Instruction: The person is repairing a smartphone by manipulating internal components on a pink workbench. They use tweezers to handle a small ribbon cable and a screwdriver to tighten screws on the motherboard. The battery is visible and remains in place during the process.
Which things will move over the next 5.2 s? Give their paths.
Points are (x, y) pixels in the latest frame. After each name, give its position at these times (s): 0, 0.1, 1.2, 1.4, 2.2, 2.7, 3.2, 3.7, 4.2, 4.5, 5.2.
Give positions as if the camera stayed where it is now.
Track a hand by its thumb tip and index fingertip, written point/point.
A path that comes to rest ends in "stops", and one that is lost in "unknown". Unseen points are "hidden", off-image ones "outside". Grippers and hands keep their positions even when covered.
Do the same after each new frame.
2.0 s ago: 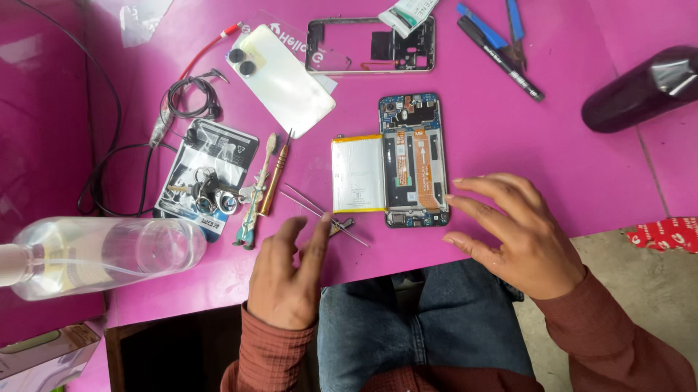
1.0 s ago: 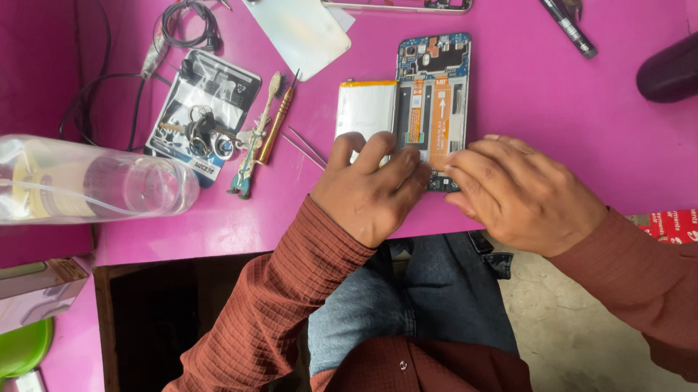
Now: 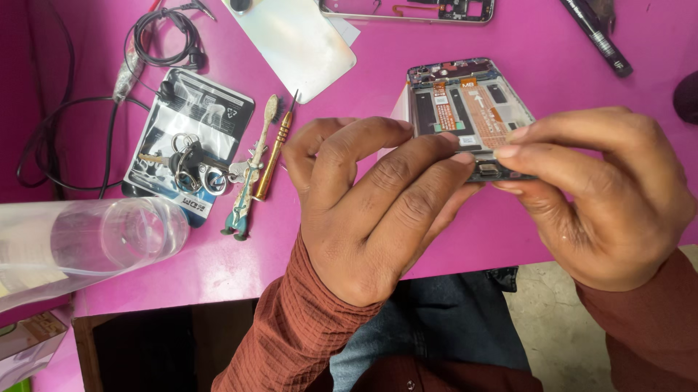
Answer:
opened smartphone with orange ribbon cables: (469, 118) (470, 117) (467, 118) (466, 119) (486, 135) (472, 151) (471, 149) (469, 148) (461, 148) (457, 148) (465, 145)
silver phone battery with yellow edges: (399, 110) (401, 108) (402, 98) (402, 100) (416, 133) (396, 158) (390, 160) stops
small metal cover plate: (362, 187) (362, 187) (362, 187) (362, 187) (362, 187) (362, 187) (362, 187) (362, 215) (359, 239) (451, 221) (455, 219)
left hand: (473, 181)/(462, 150) (475, 180)/(462, 152) (463, 186)/(476, 158) (472, 178)/(466, 157) (479, 215)/(460, 185) (446, 243)/(431, 198) (343, 250)/(347, 220) (342, 236)/(335, 215) (348, 265)/(346, 246) (421, 239)/(426, 222) (428, 243)/(439, 201)
right hand: (495, 183)/(514, 153) (498, 180)/(517, 150) (488, 201)/(492, 168) (486, 202)/(490, 173) (500, 224)/(496, 206) (478, 240)/(463, 234) (489, 236)/(467, 233) (487, 233)/(465, 228) (482, 249)/(461, 227) (476, 261)/(463, 232) (473, 236)/(467, 218)

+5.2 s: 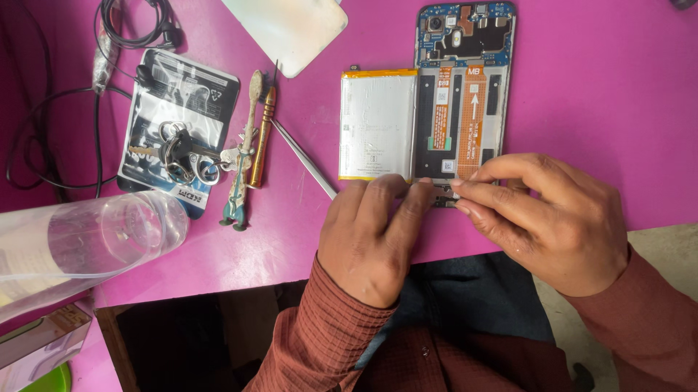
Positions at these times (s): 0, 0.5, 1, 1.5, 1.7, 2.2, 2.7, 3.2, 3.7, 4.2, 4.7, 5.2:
small metal cover plate: (442, 193) (436, 189) (435, 185) (431, 184) (434, 184) (440, 192) (432, 187) stops
left hand: (411, 217)/(424, 173) (404, 221)/(416, 180) (410, 222)/(412, 179) (418, 231)/(422, 187) (417, 238)/(420, 186) (426, 214)/(420, 167) (417, 207)/(409, 159) (408, 237)/(408, 184) (412, 217)/(406, 181) (408, 226)/(409, 178) (411, 230)/(409, 178) (403, 229)/(408, 179)
right hand: (467, 205)/(460, 186) (464, 195)/(465, 179) (458, 219)/(457, 178) (457, 225)/(456, 177) (457, 227)/(458, 179) (455, 244)/(469, 175) (454, 240)/(461, 183) (450, 231)/(453, 180) (451, 228)/(454, 179) stops

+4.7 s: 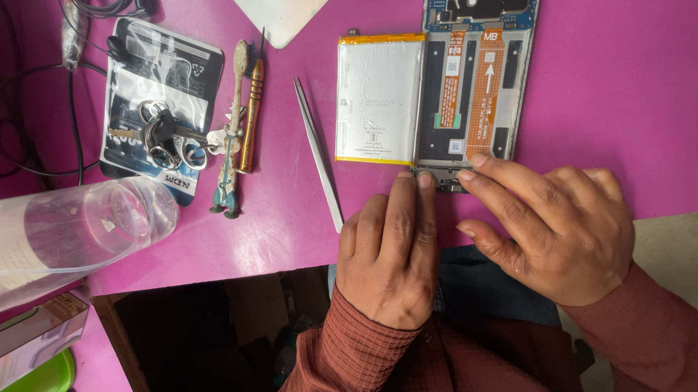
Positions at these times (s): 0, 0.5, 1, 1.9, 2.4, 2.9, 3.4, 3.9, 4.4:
opened smartphone with orange ribbon cables: (474, 84) (476, 86) (479, 85) (493, 101) (490, 110) (490, 127) (482, 86) (477, 96) (489, 89)
small metal cover plate: (443, 177) (445, 182) (445, 181) (450, 191) (444, 189) (446, 200) (460, 191) (447, 204) (446, 204)
left hand: (423, 231)/(422, 176) (415, 231)/(421, 178) (401, 229)/(420, 170) (419, 236)/(424, 180) (413, 230)/(420, 181) (415, 234)/(423, 180) (429, 237)/(436, 176) (423, 217)/(430, 196) (410, 214)/(429, 194)
right hand: (461, 223)/(469, 173) (463, 224)/(470, 178) (464, 218)/(470, 175) (461, 227)/(484, 169) (467, 220)/(473, 177) (460, 231)/(468, 195) (470, 210)/(493, 164) (475, 228)/(475, 200) (476, 231)/(480, 200)

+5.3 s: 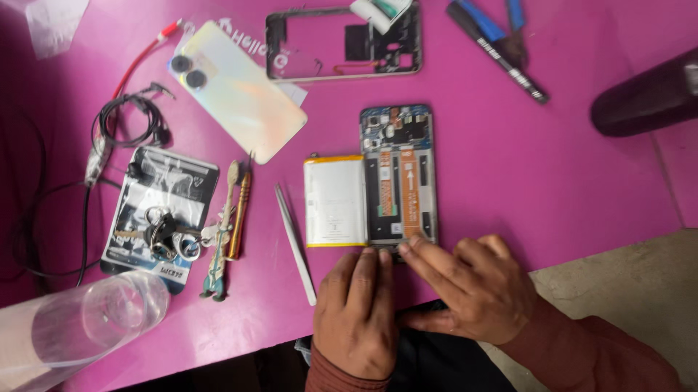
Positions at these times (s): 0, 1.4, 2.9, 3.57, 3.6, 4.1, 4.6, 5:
opened smartphone with orange ribbon cables: (400, 182) (408, 194) (415, 202) (407, 194) (405, 191) (399, 192) stops
small metal cover plate: (393, 253) (390, 262) (391, 267) hidden hidden hidden hidden hidden
left hand: (385, 288)/(381, 246) (355, 295)/(366, 257) (460, 90)/(445, 88) (397, 276)/(398, 238) (397, 274)/(397, 232) (393, 263)/(403, 209) (394, 259)/(399, 208) (392, 277)/(393, 245)
right hand: (404, 322)/(408, 247) (404, 319)/(411, 256) (406, 324)/(414, 261) (405, 327)/(413, 259) (405, 326)/(413, 259) (403, 322)/(414, 262) (406, 318)/(411, 260) (404, 315)/(409, 258)

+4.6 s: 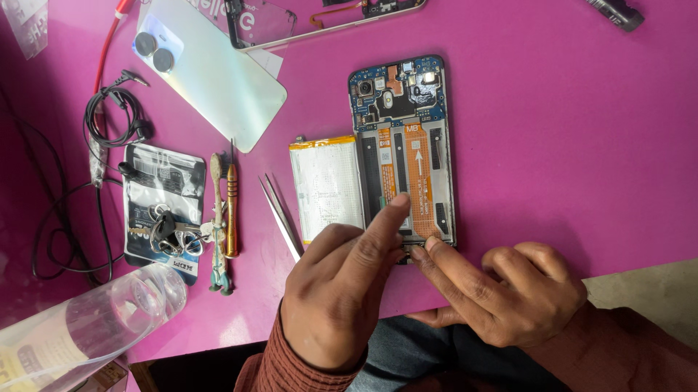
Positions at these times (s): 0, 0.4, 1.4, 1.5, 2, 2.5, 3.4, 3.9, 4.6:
left hand: (392, 252)/(393, 196) (390, 272)/(393, 234) (386, 239)/(399, 209) (380, 245)/(392, 209) (403, 257)/(388, 247) (384, 271)/(376, 258) (391, 257)/(377, 244) (399, 266)/(394, 242) (390, 266)/(395, 240)

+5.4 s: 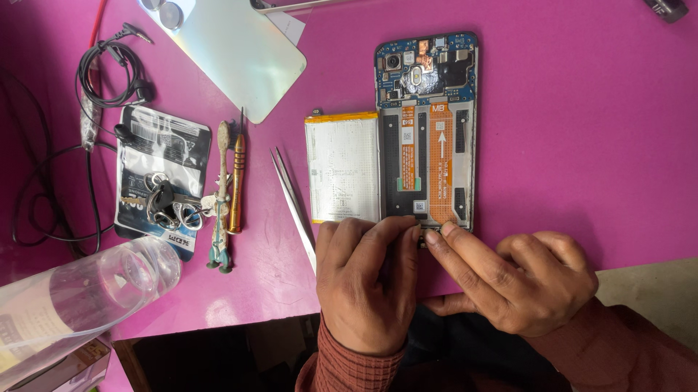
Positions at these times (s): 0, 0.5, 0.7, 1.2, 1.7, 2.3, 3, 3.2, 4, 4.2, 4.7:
opened smartphone with orange ribbon cables: (428, 139) (431, 144) (440, 153) (439, 147) (441, 144) (445, 142) (441, 149) stops
small metal cover plate: hidden (407, 236) (415, 238) (417, 223) (418, 220) (417, 224) (420, 232) stops
gold precision screwdriver: (238, 173) (238, 173) (238, 173) (238, 173) (235, 159) (241, 165) (360, 247) (363, 241) (370, 241) stops
left hand: (411, 229)/(407, 217) (368, 261)/(360, 244) (306, 283)/(265, 257) (305, 251)/(272, 217) (245, 246)/(230, 209) (241, 256)/(252, 218) (355, 273)/(359, 252) (362, 272)/(371, 256) (372, 264)/(381, 247) (374, 265)/(384, 249) (385, 268)/(389, 249)
right hand: (423, 295)/(439, 231) (420, 298)/(441, 229) (417, 298)/(447, 234) (417, 282)/(449, 221) (416, 283)/(452, 219) (416, 283)/(448, 223) (417, 294)/(450, 227) stops

